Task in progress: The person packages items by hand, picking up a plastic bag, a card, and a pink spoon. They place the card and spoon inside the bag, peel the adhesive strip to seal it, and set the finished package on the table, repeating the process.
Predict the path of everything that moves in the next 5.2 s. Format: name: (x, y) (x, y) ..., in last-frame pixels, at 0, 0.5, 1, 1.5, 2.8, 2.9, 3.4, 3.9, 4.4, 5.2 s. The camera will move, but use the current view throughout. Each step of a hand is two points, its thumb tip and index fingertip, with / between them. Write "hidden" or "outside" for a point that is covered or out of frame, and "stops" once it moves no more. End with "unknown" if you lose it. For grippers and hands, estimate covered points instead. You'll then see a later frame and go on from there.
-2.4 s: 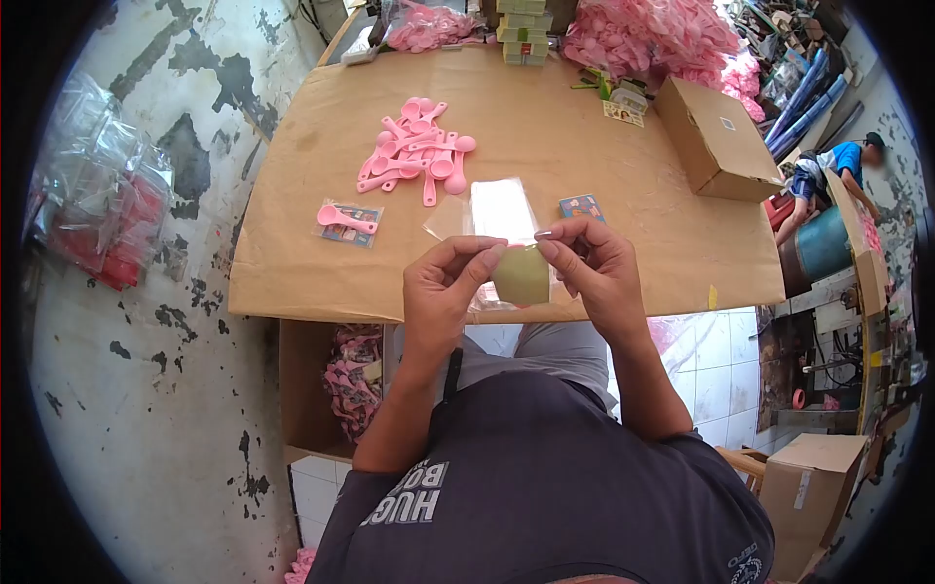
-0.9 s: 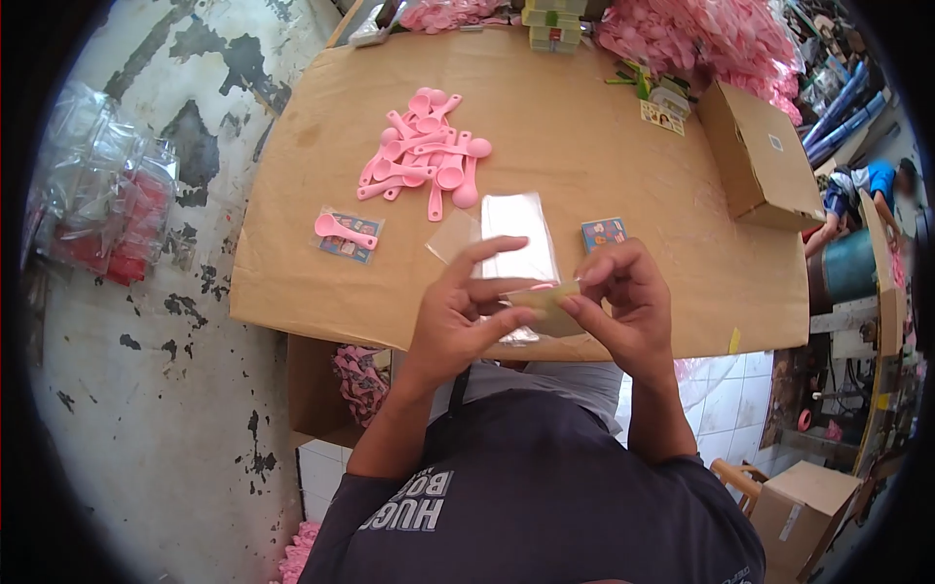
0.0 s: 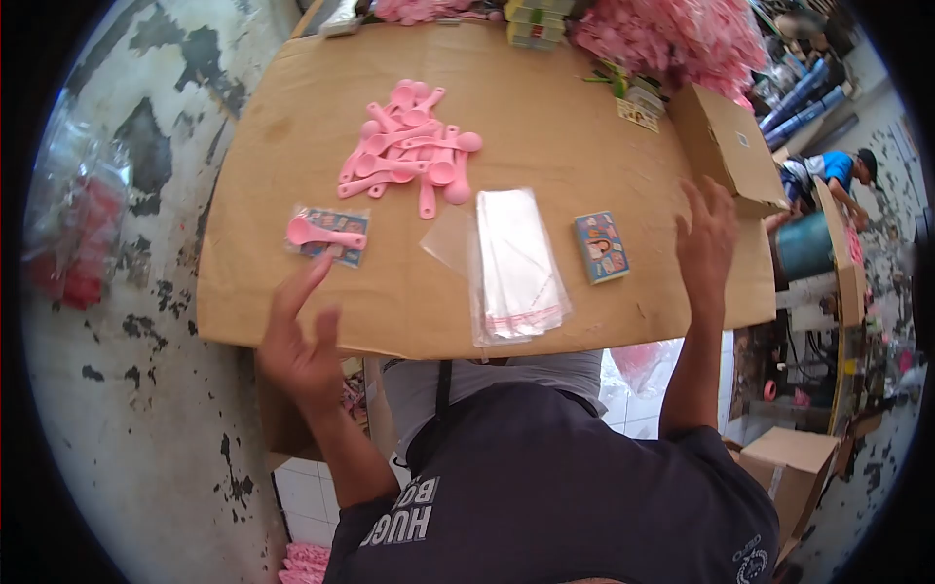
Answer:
clear plastic bag: (460, 248) (476, 261) (475, 280) (486, 264) (501, 253) (483, 269) (454, 271) (464, 262) (482, 272) (537, 277)
blue picture card with yellow back: (600, 245) (600, 245) (600, 245) (600, 245) (600, 245) (600, 245) (600, 245) (644, 236) (563, 289) (547, 273)
left hand: (332, 299)/(318, 264) outside outside outside (539, 288)/(557, 275) (530, 280)/(546, 268) (487, 270)/(492, 256) (501, 254)/(504, 235) (517, 266)/(519, 242) (570, 276)/(568, 245)
right hand: (671, 204)/(673, 183) (535, 300)/(540, 283) (542, 293)/(548, 289) (556, 287)/(563, 280) (589, 294)/(596, 280) (574, 307)/(575, 295) (618, 251)/(637, 247) (652, 237)/(655, 235) (584, 291)/(574, 284) (581, 280)/(577, 268)

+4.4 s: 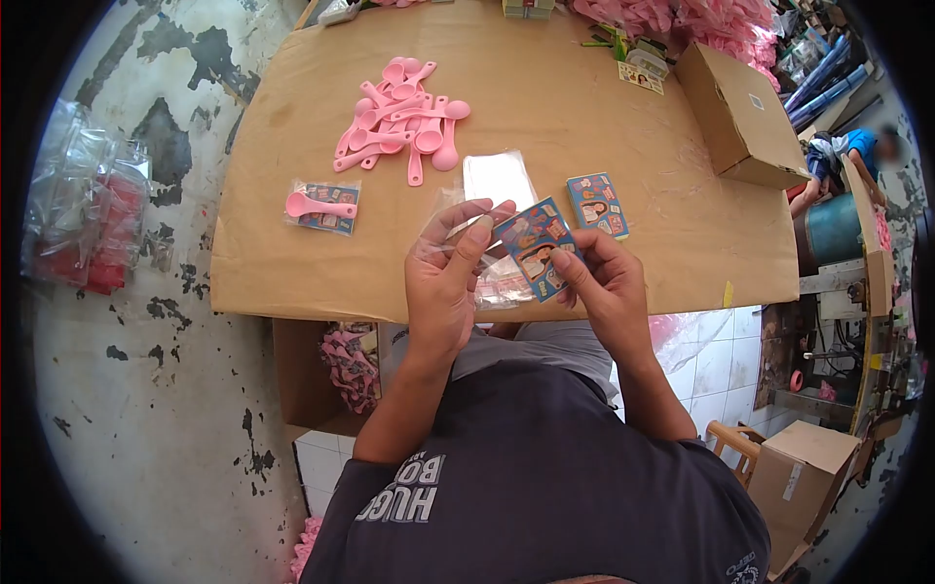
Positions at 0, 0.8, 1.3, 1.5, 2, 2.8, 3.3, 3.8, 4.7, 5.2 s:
clear plastic bag: (462, 234) (523, 239) (491, 259) (477, 252) (391, 258) (374, 265) (380, 277) (386, 263) (564, 294) (524, 306)
blue picture card with yellow back: (539, 248) (518, 230) (481, 251) (475, 247) (388, 250) (378, 265) (380, 269) (386, 255) (550, 285) (513, 291)
pink plastic spoon: (390, 109) (390, 109) (390, 109) (390, 109) (390, 109) (392, 111) (507, 172) (554, 261) (533, 259) (504, 268)
left hand: (480, 222)/(487, 199) (540, 232)/(541, 200) (467, 211)/(442, 154) (462, 218)/(457, 161) (365, 216)/(384, 196) (373, 236)/(395, 221) (363, 237)/(384, 221) (328, 244)/(343, 198) (549, 248)/(567, 215) (504, 251)/(538, 221)
right hand: (559, 249)/(552, 243) (555, 237)/(554, 226) (520, 260)/(524, 263) (505, 259)/(521, 260) (483, 286)/(477, 271) (414, 120)/(399, 113) (492, 136)/(494, 103) (601, 271)/(609, 267) (592, 313)/(613, 269) (590, 300)/(583, 285)

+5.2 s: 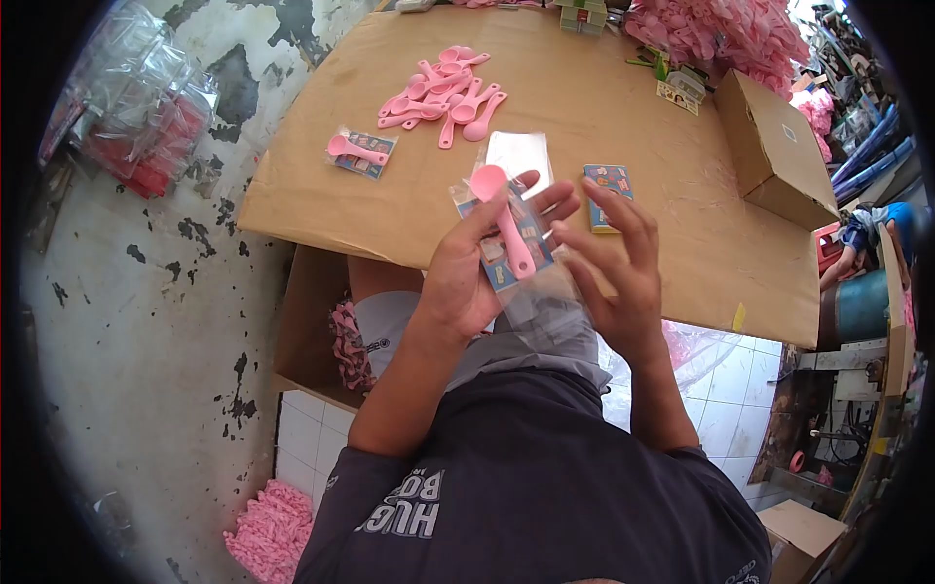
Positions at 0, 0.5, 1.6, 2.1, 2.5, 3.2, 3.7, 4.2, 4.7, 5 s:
clear plastic bag: (508, 245) (560, 252) (503, 245) (484, 247) (495, 249) (495, 247) (498, 249) (506, 261) (488, 241) (495, 227)
blue picture card with yellow back: (504, 237) (560, 251) (501, 255) (480, 260) (492, 260) (491, 257) (495, 259) (505, 266) (488, 240) (495, 226)
left hand: (495, 180)/(536, 170) (533, 205)/(561, 181) (514, 245)/(510, 178) (497, 237)/(490, 179) (512, 250)/(505, 186) (512, 238)/(506, 178) (513, 245)/(515, 187) (516, 250)/(521, 194) (495, 211)/(502, 193) (498, 199)/(503, 179)
right hand: (576, 253)/(566, 223) (578, 251)/(602, 189) (538, 184)/(534, 163) (523, 189)/(520, 168) (530, 188)/(525, 171) (530, 190)/(530, 171) (529, 188)/(533, 175) (566, 169)/(571, 164) (615, 214)/(596, 223) (534, 201)/(533, 188)

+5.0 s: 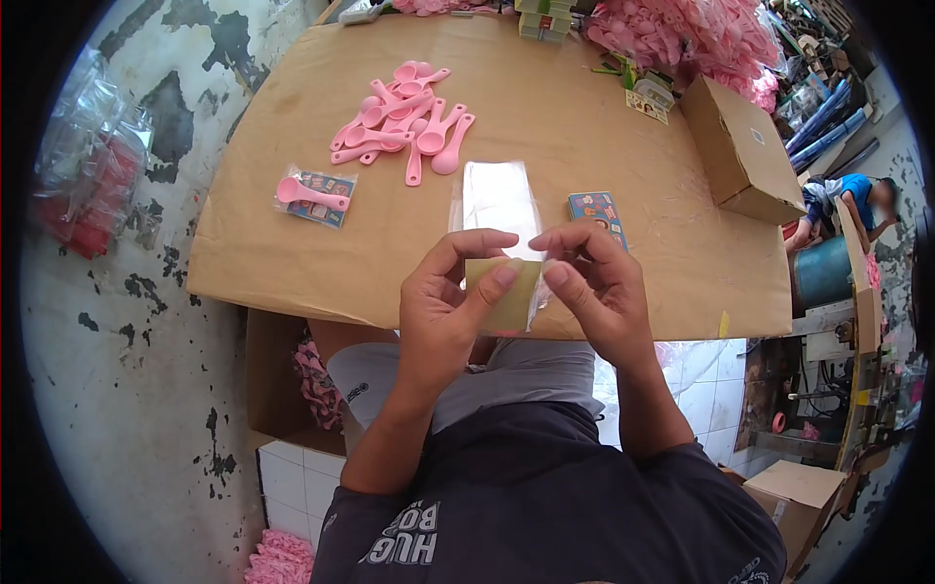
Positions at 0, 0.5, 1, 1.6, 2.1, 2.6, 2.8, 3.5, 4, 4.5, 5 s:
clear plastic bag: (504, 293) (513, 298) (528, 330) (513, 342) (315, 211) stops
blue picture card with yellow back: (504, 293) (512, 298) (527, 329) (513, 340) (319, 214) stops
clear plastic bag: hidden hidden hidden hidden (495, 248) (494, 240) (493, 243) (486, 260) (450, 240) (461, 235) (477, 250)
blue picture card with yellow back: (595, 216) (595, 216) (595, 216) (595, 216) (595, 216) (595, 216) (595, 216) (595, 216) (623, 215) (537, 250) (546, 289)
left hand: (508, 264)/(506, 236) (496, 268)/(500, 243) (485, 288)/(494, 280) (503, 355)/(498, 288) (304, 232)/(301, 194) (361, 233)/(360, 211) (456, 250)/(463, 245) (482, 234)/(507, 234) (453, 231)/(461, 217) (474, 233)/(478, 209) (488, 248)/(496, 223)
right hand: (548, 263)/(542, 246) (559, 261)/(553, 252) (587, 288)/(573, 296) (534, 332)/(549, 288) (543, 281)/(549, 268) (532, 256)/(541, 249) (537, 247)/(545, 241) (586, 235)/(606, 226) (627, 210)/(631, 212) (559, 255)/(549, 253) (569, 289)/(560, 276)

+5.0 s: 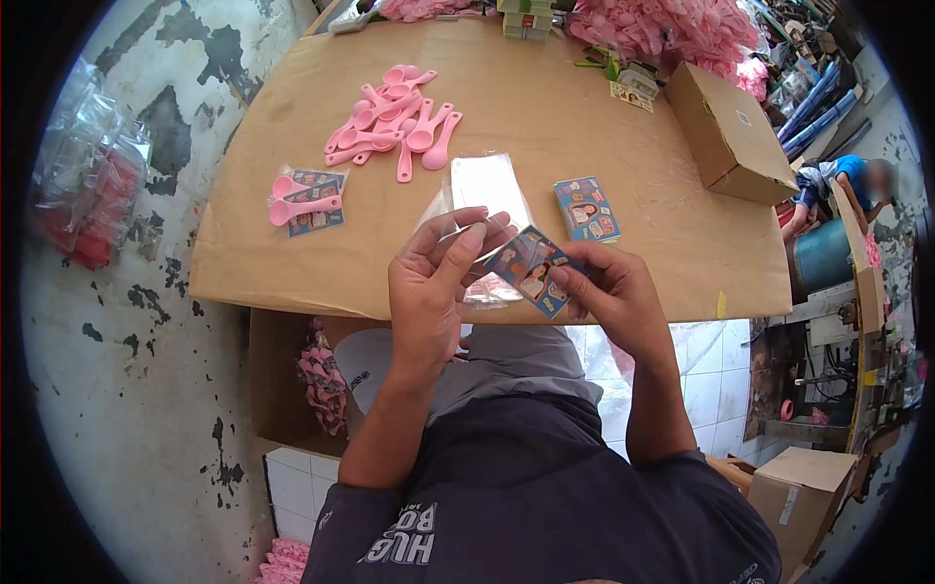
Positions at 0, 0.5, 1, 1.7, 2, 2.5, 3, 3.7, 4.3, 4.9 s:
clear plastic bag: (465, 234) (491, 241) (534, 247) (551, 280) (517, 300) (391, 288) (383, 358) (365, 296) (409, 221) (431, 219)
blue picture card with yellow back: (535, 270) (535, 277) (533, 241) (532, 266) (502, 283) (392, 288) (377, 351) (359, 288) (401, 215) (422, 214)
left hand: (474, 230)/(482, 208) (487, 226)/(495, 205) (541, 237)/(544, 222) (559, 240)/(521, 161) (533, 253)/(505, 179) (372, 254)/(376, 203) (357, 323)/(361, 275) (335, 251)/(339, 208) (370, 177)/(389, 151) (378, 177)/(411, 138)
right hand: (557, 269)/(548, 258) (562, 278)/(551, 266) (579, 254)/(584, 240) (559, 284)/(565, 292) (546, 308)/(553, 317) (456, 299)/(461, 292) (436, 226)/(444, 223) (456, 245)/(462, 241) (470, 383)/(467, 376) (459, 241)/(471, 213)

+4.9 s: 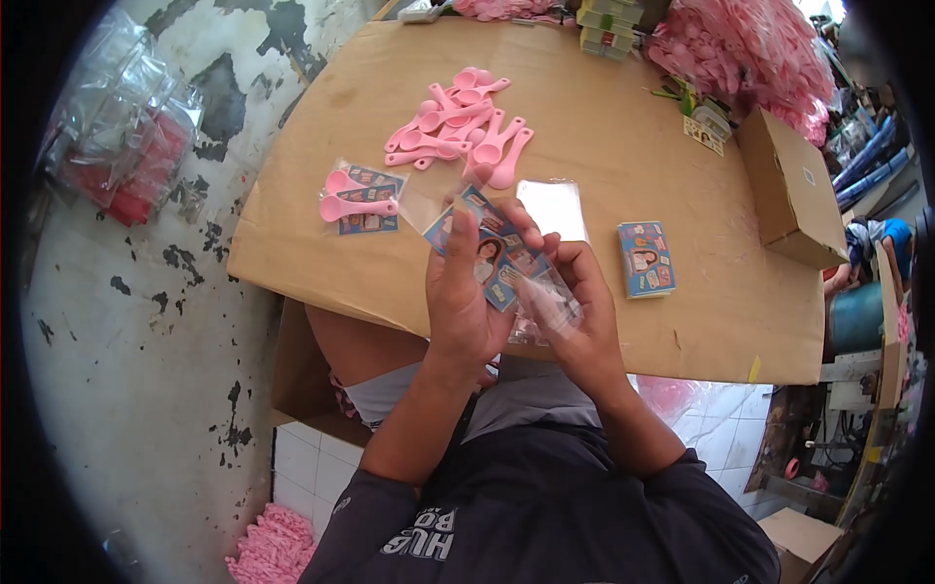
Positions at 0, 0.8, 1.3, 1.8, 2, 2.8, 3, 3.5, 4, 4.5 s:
clear plastic bag: (495, 257) (466, 241) (408, 258) (405, 262) (409, 259) (438, 209) (475, 216) (573, 257) (642, 261) (634, 231)
blue picture card with yellow back: (485, 247) (457, 227) (397, 250) (395, 254) (397, 249) (422, 200) (465, 207) (564, 248) (636, 251) (630, 218)
pink plastic spoon: (497, 142) (497, 142) (497, 142) (503, 143) (529, 138) (563, 272) (545, 260) (555, 238) (625, 237) (616, 210)
left hand: (446, 207)/(484, 166) (459, 207)/(484, 176) (376, 221)/(397, 204) (373, 222)/(394, 205) (373, 221)/(393, 203) (392, 180)/(421, 146) (435, 183)/(467, 150) (547, 207)/(574, 177) (620, 221)/(639, 198) (595, 195)/(617, 176)
right hand: (521, 283)/(536, 253) (519, 266)/(553, 226) (545, 149)/(531, 137) (539, 138)/(528, 128) (553, 134)/(553, 123) (612, 290)/(614, 285) (599, 288)/(598, 278) (602, 293)/(626, 274) (664, 294)/(700, 253) (690, 301)/(699, 279)

